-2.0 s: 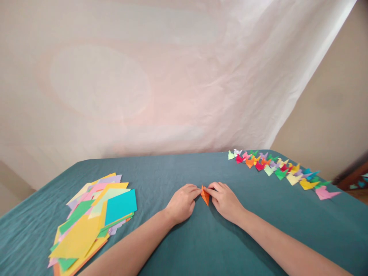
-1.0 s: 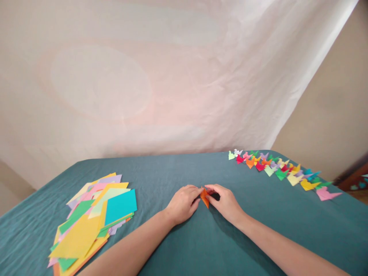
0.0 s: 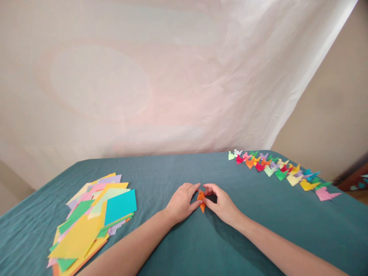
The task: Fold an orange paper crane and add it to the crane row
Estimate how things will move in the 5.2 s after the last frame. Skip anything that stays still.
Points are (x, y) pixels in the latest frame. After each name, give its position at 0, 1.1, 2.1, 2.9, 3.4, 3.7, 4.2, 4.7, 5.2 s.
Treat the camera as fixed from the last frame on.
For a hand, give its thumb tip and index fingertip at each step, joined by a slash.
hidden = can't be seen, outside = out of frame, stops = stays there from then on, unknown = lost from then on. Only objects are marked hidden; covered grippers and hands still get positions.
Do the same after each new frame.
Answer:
left hand: (202, 202)/(202, 186) (202, 200)/(198, 186) (202, 199)/(199, 184) (205, 204)/(202, 185) (203, 197)/(201, 187) (203, 196)/(201, 195) (202, 199)/(205, 200) stops
right hand: (206, 199)/(203, 188) (208, 197)/(204, 188) (206, 195)/(207, 202) (206, 203)/(206, 204) (204, 200)/(207, 205) (207, 197)/(206, 199) (210, 200)/(206, 200) (209, 202)/(206, 204) (208, 198)/(208, 202)

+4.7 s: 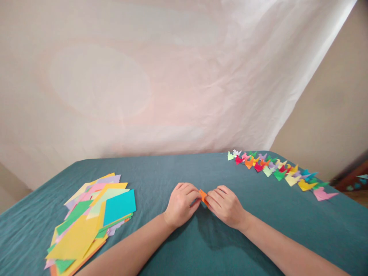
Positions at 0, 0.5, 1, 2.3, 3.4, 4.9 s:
left hand: (200, 199)/(203, 199) (202, 203)/(203, 200) (201, 200)/(202, 200) (206, 212)/(208, 195) (205, 214)/(207, 194) (208, 217)/(207, 198)
right hand: (209, 202)/(205, 204) (207, 198)/(208, 203) (209, 200)/(207, 202) (208, 194)/(208, 197) (213, 202)/(203, 199) (210, 203)/(204, 201)

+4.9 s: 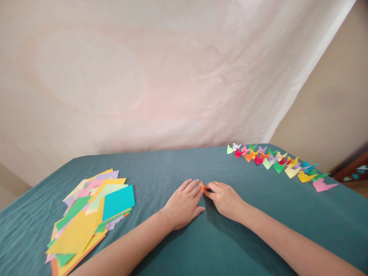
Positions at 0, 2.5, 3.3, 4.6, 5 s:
left hand: (206, 210)/(205, 192) (203, 201)/(205, 194) (202, 201)/(207, 193) (197, 193)/(199, 190) (196, 191)/(199, 190)

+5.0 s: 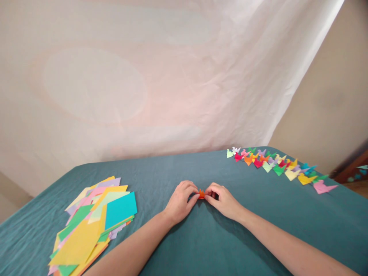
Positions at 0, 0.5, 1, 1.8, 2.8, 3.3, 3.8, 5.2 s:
left hand: (198, 196)/(201, 195) (198, 198)/(200, 197) (199, 198)/(200, 198) (199, 198)/(201, 198) (204, 191)/(206, 195) (204, 192)/(205, 195) (204, 191)/(205, 195) (201, 187)/(202, 191)
right hand: (206, 197)/(206, 199) (203, 199)/(204, 200) (202, 198)/(205, 201) (203, 197)/(203, 200) (206, 189)/(205, 192) stops

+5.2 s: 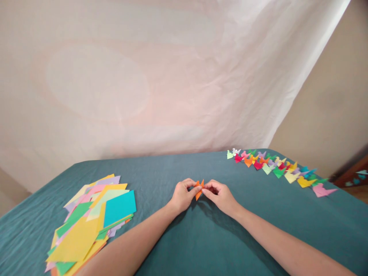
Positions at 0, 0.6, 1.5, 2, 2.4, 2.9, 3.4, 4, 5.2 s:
orange paper crane: (199, 189) (200, 191) (201, 191) (199, 189) (202, 190) (203, 190) (203, 194) stops
right hand: (204, 191)/(204, 193) (204, 191)/(205, 195) (205, 190)/(207, 196) (206, 189)/(205, 193) (206, 189)/(208, 194) (206, 189)/(208, 194) (204, 191)/(210, 197) (204, 190)/(207, 198) (205, 190)/(210, 197)

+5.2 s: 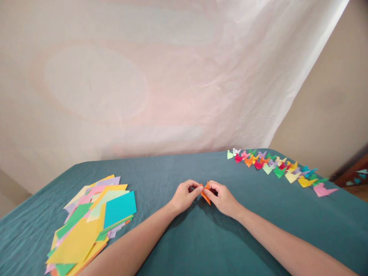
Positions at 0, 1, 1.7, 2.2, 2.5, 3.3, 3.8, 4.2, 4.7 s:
left hand: (203, 188)/(202, 191) (203, 190)/(202, 193) (201, 189)/(202, 192) (202, 190)/(201, 192) (201, 190)/(200, 192) (200, 189)/(201, 191) (195, 190)/(200, 186) (202, 196)/(203, 192) (203, 200)/(203, 191)
right hand: (205, 190)/(211, 197) (206, 189)/(210, 196) (206, 188)/(212, 196) (207, 187)/(211, 195) (206, 189)/(207, 192) (206, 189)/(207, 193) (206, 192)/(207, 195) (205, 194)/(204, 194) (205, 197)/(204, 192)

